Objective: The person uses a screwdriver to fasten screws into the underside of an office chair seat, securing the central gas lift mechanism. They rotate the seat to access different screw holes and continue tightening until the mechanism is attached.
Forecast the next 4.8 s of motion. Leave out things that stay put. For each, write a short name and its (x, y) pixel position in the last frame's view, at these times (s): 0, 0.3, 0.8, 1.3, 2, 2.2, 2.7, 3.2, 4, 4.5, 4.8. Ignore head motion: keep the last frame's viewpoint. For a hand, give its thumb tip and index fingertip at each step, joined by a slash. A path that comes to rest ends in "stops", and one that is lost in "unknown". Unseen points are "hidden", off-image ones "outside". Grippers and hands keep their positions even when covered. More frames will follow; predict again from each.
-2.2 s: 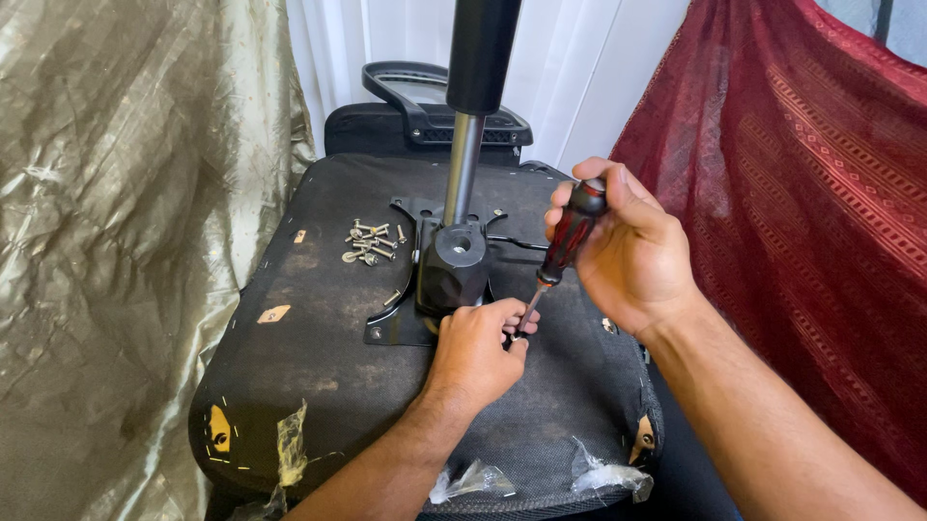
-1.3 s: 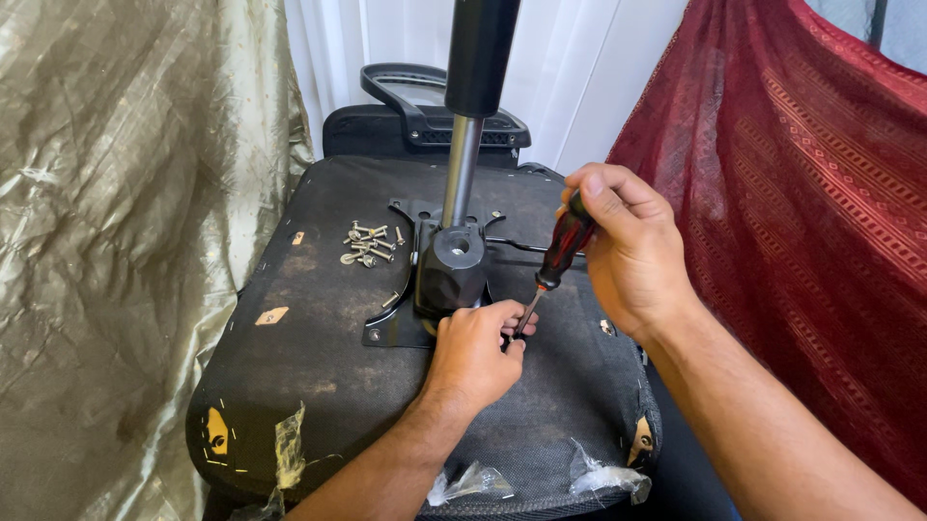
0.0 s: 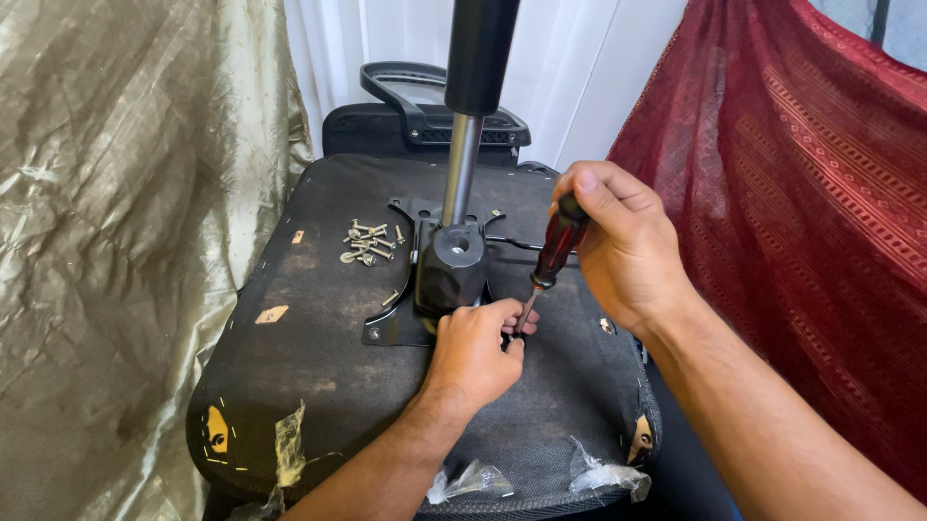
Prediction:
right hand: (589, 171)/(567, 189) (607, 167)/(573, 183) (590, 177)/(572, 190) (614, 173)/(583, 195) (607, 176)/(581, 177) (584, 193)/(582, 165) (605, 196)/(591, 170) (604, 196)/(598, 159) (608, 196)/(591, 156) (587, 197)/(586, 165) (609, 188)/(580, 158)

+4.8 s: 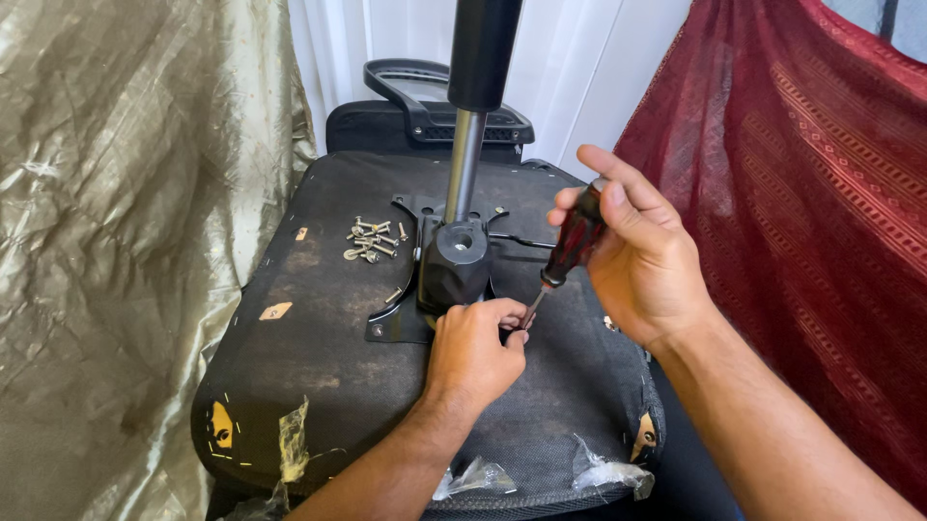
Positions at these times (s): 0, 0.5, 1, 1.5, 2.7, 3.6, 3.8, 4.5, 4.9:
right hand: (612, 186)/(583, 156) (593, 190)/(588, 156) (612, 183)/(586, 162) (589, 193)/(584, 155) (590, 191)/(578, 165) (595, 186)/(589, 147) (602, 186)/(592, 151) (586, 191)/(582, 164) (620, 173)/(581, 150)

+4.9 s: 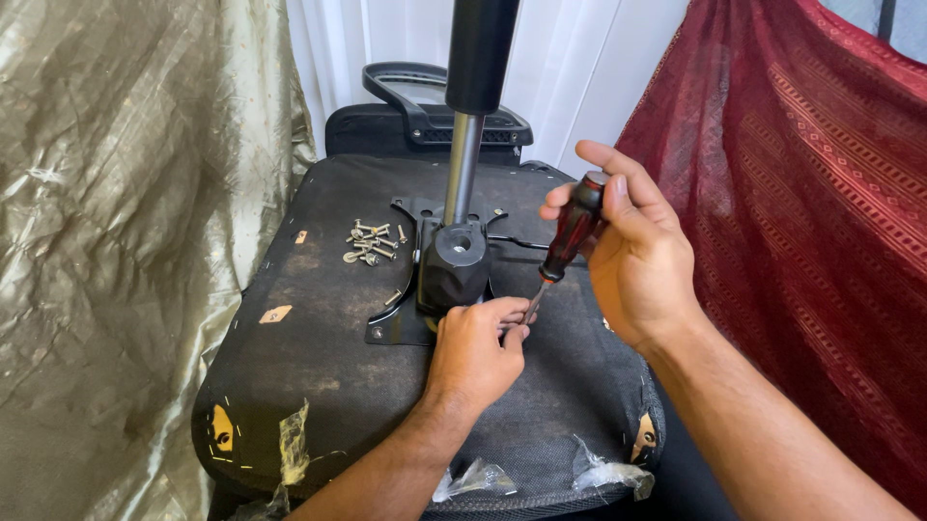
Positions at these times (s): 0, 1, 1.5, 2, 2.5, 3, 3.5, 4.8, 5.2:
right hand: (617, 174)/(579, 151) (608, 176)/(570, 162) (590, 183)/(571, 160) (589, 189)/(574, 169) (581, 191)/(574, 155) (611, 180)/(582, 155) (572, 203)/(572, 175) (603, 195)/(585, 164) (598, 193)/(583, 164)

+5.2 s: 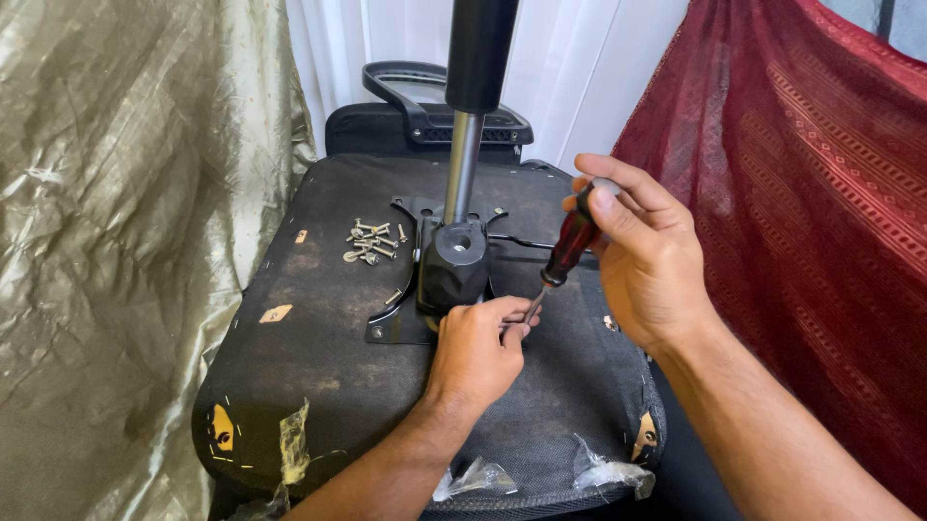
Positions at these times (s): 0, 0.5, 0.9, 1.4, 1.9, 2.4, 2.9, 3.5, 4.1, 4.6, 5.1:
left hand: (519, 324)/(535, 307) (527, 326)/(532, 311) (523, 321)/(538, 306) (529, 323)/(530, 308) (530, 321)/(536, 306) (535, 324)/(529, 308) (530, 321)/(534, 306) (535, 336)/(533, 307) (524, 325)/(528, 306) (524, 337)/(533, 311) (521, 328)/(527, 313)
right hand: (600, 193)/(584, 165) (591, 204)/(592, 166) (626, 185)/(595, 158) (598, 193)/(599, 162) (642, 174)/(605, 165) (596, 191)/(592, 164) (645, 171)/(603, 158) (638, 177)/(604, 155) (616, 183)/(596, 166) (641, 172)/(612, 172) (606, 193)/(594, 175)

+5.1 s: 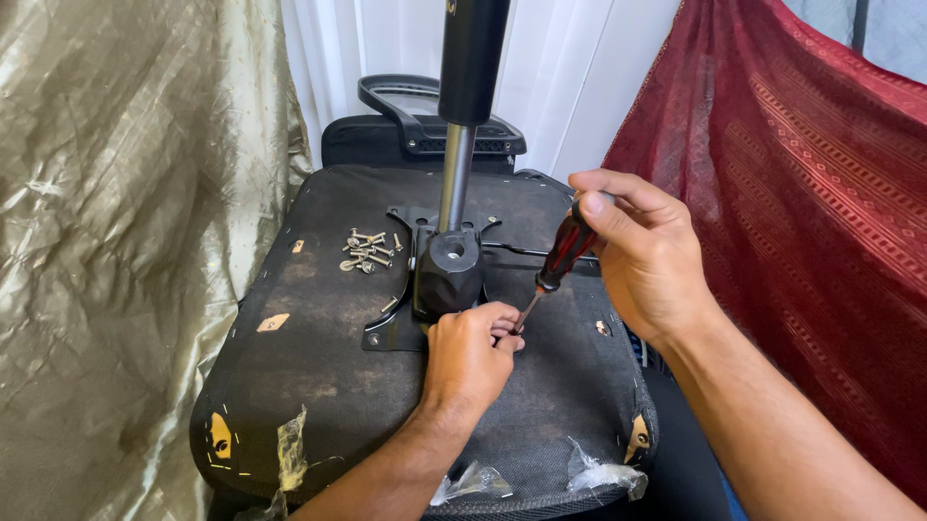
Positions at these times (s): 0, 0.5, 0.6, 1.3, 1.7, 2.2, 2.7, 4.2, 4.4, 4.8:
red and black screwdriver: (562, 259) (569, 254) (568, 254) (570, 251) (570, 252) (587, 248) (591, 267) (609, 271) (607, 271) (594, 277)
small silver screw: (516, 336) (516, 336) (516, 337) (515, 338) (515, 337) hidden hidden (371, 310) stops
left hand: (513, 334)/(520, 319) (520, 333)/(527, 314) (522, 331)/(528, 313) (518, 341)/(524, 315) (516, 341)/(523, 315) (516, 343)/(521, 313) (399, 306)/(400, 283) (455, 400)/(376, 311) (449, 398)/(374, 315) (404, 377)/(338, 300)
right hand: (591, 201)/(580, 183) (629, 179)/(590, 174) (629, 181)/(590, 174) (635, 173)/(592, 164) (605, 187)/(591, 165) (635, 172)/(617, 158) (614, 201)/(601, 184) (661, 200)/(634, 190) (657, 201)/(630, 190) (643, 207)/(610, 198)

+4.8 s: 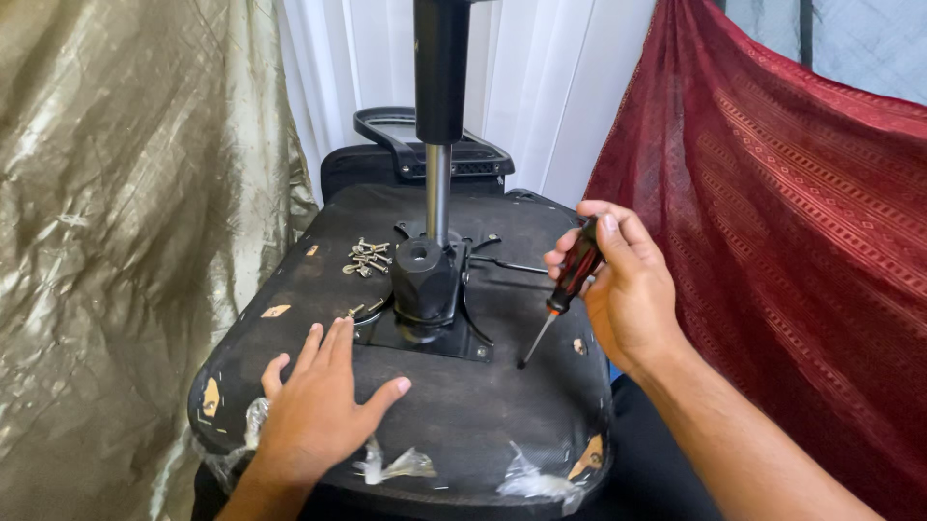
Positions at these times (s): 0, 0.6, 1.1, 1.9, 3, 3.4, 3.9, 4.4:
red and black screwdriver: (571, 284) (591, 262) (679, 225) (695, 329) (718, 414) (723, 402) (702, 398) (695, 436)
black office chair seat with gas lift: (419, 333) (405, 319) (411, 319) (412, 315) (431, 322) (434, 318) (433, 312) (414, 316)
left hand: (403, 386)/(341, 316) (330, 346)/(316, 288) (298, 317)/(301, 289) (247, 330)/(244, 331) (257, 295)/(212, 313) (284, 363)/(205, 363) (255, 368)/(222, 356) (219, 326)/(215, 311)
right hand: (609, 217)/(581, 211) (665, 172)/(624, 174) (707, 154)/(709, 151) (613, 289)/(640, 300) (644, 357)/(675, 359) (656, 322)/(667, 354) (640, 329)/(651, 347) (619, 387)/(643, 371)

